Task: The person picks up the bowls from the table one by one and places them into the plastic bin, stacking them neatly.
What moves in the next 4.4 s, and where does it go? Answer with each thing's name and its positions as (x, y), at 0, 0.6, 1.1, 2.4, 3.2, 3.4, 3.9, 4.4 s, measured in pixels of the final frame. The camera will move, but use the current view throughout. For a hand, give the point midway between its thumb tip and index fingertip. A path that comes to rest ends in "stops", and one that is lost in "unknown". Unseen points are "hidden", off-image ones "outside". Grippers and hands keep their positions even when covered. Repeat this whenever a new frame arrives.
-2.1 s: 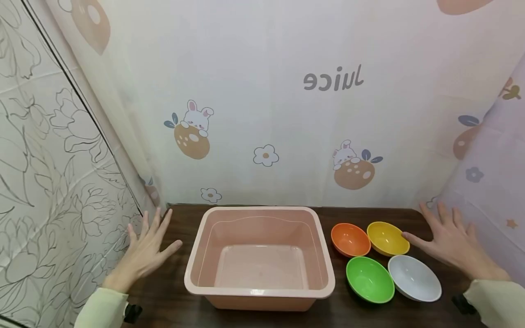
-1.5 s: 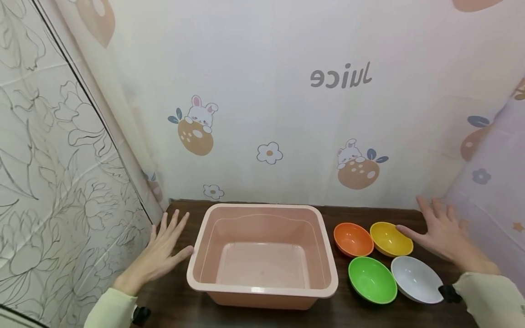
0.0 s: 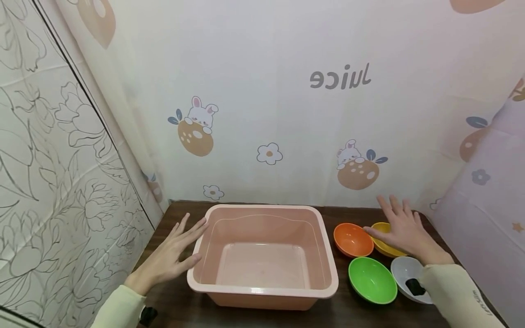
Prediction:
orange bowl: (354, 241) (354, 241) (354, 241) (354, 241) (352, 238) (351, 236) (350, 227) (347, 218)
right hand: (382, 213) (363, 223) (350, 230) (346, 243) (344, 242) (345, 241) (344, 231) (342, 221)

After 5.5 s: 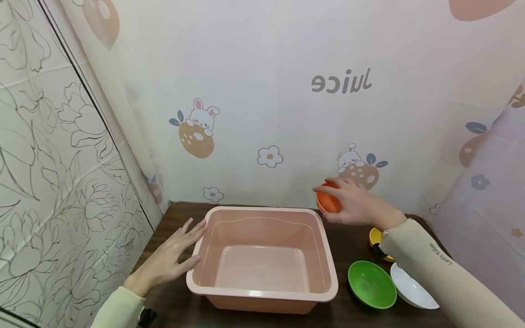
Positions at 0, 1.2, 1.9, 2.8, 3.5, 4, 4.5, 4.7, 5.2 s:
orange bowl: (334, 199) (281, 214) (254, 229) (244, 243) (239, 252) stops
right hand: (328, 202) (273, 224) (247, 240) (235, 253) (233, 264) stops

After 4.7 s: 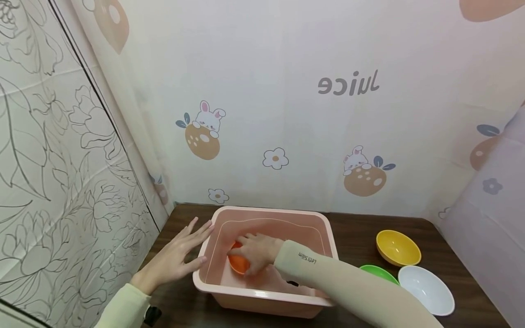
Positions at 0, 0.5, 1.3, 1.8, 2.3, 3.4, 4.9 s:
right hand: (241, 268) (241, 264) (252, 247) (270, 226) (303, 212) (354, 218) (384, 233)

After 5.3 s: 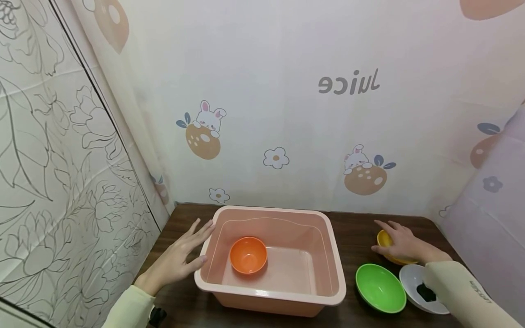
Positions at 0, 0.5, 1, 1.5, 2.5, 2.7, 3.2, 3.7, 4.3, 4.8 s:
yellow bowl: (399, 247) (399, 247) (399, 247) (398, 248) (396, 245) (396, 243) (395, 239) (389, 235) (378, 225) (366, 213)
right hand: (385, 235) (385, 239) (387, 240) (390, 242) (390, 244) (390, 241) (389, 238) (382, 236) (370, 229) (358, 217)

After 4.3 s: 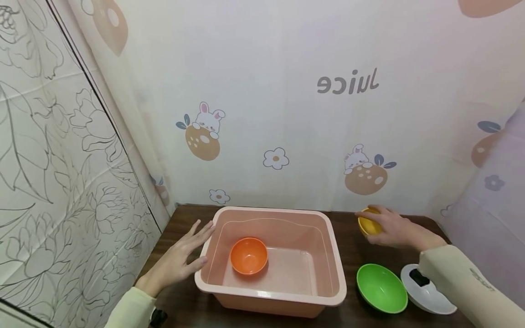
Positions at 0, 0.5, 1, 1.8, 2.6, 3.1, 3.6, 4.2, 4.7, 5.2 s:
yellow bowl: (378, 225) (367, 213) (354, 202) (332, 197) (306, 209) (288, 216) (275, 224) (260, 233) (255, 243) (250, 247)
right hand: (370, 229) (359, 217) (348, 207) (326, 203) (299, 218) (281, 228) (267, 236) (254, 246) (248, 256) (242, 261)

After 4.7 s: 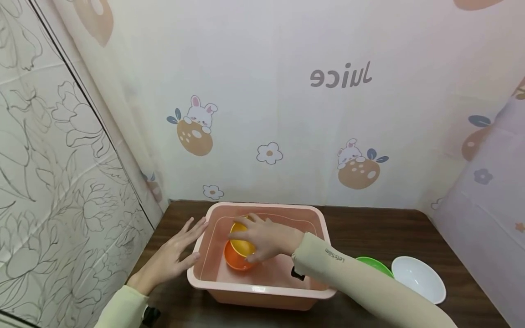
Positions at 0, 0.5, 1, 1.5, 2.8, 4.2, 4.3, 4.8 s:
yellow bowl: (248, 239) (243, 242) (239, 246) (241, 248) stops
right hand: (241, 252) (235, 256) (231, 260) (233, 262) (236, 265) (249, 241) (254, 238) (281, 228)

